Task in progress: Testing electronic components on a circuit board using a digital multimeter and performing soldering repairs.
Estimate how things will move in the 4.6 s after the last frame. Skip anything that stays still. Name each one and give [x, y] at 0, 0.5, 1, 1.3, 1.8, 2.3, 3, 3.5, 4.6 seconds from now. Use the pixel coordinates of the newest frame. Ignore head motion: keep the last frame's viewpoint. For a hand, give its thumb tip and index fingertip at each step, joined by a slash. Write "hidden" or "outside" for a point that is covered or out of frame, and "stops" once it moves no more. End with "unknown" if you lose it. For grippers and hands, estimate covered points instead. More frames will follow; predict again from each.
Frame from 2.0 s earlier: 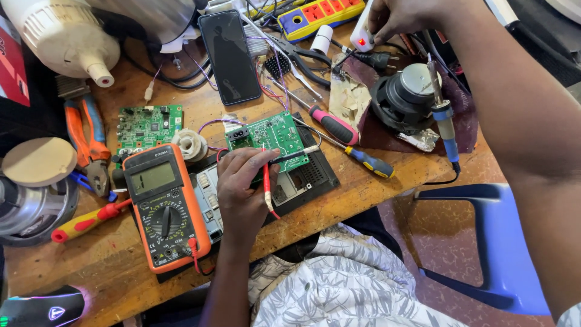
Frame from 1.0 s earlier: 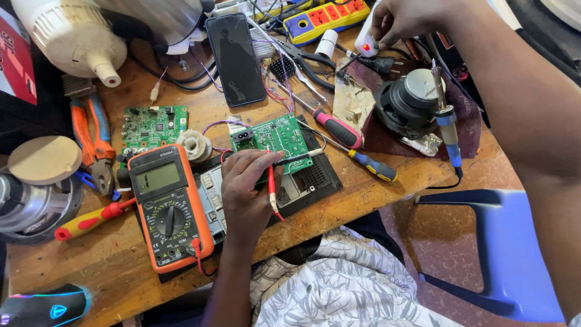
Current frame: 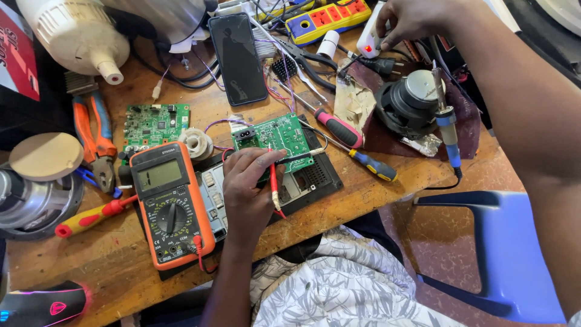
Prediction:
red multimeter probe: [273, 182] [275, 182] [275, 181] [275, 181] [276, 180] [275, 182] [266, 185] [247, 179] [264, 180]
black multimeter probe: [299, 156] [299, 157] [300, 157] [299, 156] [300, 154] [299, 156] [301, 148] [326, 135] [327, 145]
left hand: [284, 167]/[284, 153] [284, 167]/[284, 154] [285, 167]/[285, 153] [285, 167]/[285, 154] [286, 163]/[285, 150] [284, 165]/[283, 152] [286, 166]/[286, 159] [262, 159]/[257, 146] [282, 164]/[277, 165]

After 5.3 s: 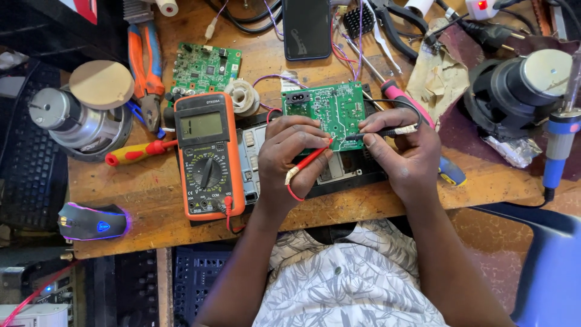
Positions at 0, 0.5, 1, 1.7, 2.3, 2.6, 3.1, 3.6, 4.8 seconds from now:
red multimeter probe: [309, 160] [310, 160] [310, 160] [303, 163] [303, 165] [295, 164] stops
left hand: [334, 148]/[328, 147] [334, 148]/[328, 147] [335, 149]/[328, 148] [327, 147]/[320, 148] [329, 148]/[321, 148] [316, 144]/[310, 146] [317, 151]/[312, 155] stops

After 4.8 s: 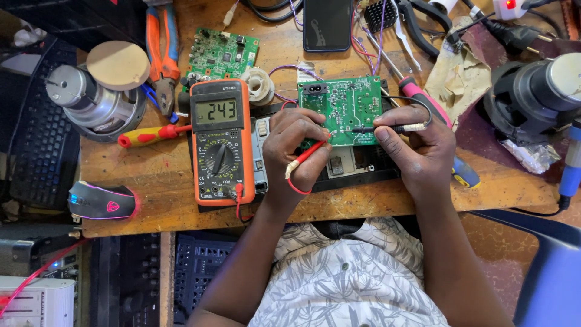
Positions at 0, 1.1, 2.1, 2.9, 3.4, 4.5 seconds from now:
red multimeter probe: [308, 153] [291, 149] [291, 148] [317, 123] [306, 109] [310, 113]
black multimeter probe: [392, 129] [395, 125] [392, 126] [392, 81] [376, 90] [380, 95]
left hand: [328, 141]/[325, 144] [309, 126]/[312, 128] [309, 122]/[314, 121] [328, 107]/[329, 96] [333, 102]/[326, 94] [336, 102]/[329, 94]
right hand: [377, 127]/[381, 121] [385, 124]/[385, 119] [383, 123]/[383, 118] [373, 88]/[378, 76] [363, 95]/[366, 85] [367, 96]/[372, 85]

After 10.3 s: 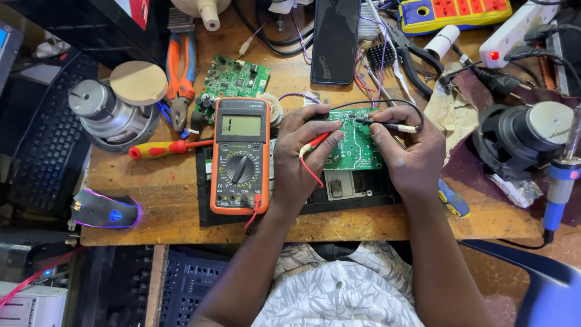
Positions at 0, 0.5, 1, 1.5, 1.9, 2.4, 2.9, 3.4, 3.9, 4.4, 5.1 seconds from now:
black multimeter probe: [387, 125] [386, 125] [387, 125] [388, 125] [387, 125] [388, 125] [388, 125] [387, 125] [387, 124] [411, 115] [414, 115]
left hand: [344, 133]/[341, 121] [344, 133]/[341, 122] [344, 133]/[341, 121] [344, 134]/[341, 122] [343, 134]/[341, 122] [342, 133]/[341, 121] [341, 133]/[338, 119] [340, 133]/[339, 120] [340, 133]/[339, 118] [340, 134]/[339, 120] [330, 133]/[335, 123]
right hand: [374, 124]/[379, 117] [373, 123]/[379, 117] [374, 122]/[379, 117] [375, 122]/[380, 117] [375, 123]/[380, 117] [375, 123]/[379, 117] [375, 123]/[379, 117] [375, 123]/[379, 117] [375, 122]/[380, 116] [403, 111]/[395, 108] [398, 116]/[403, 109]

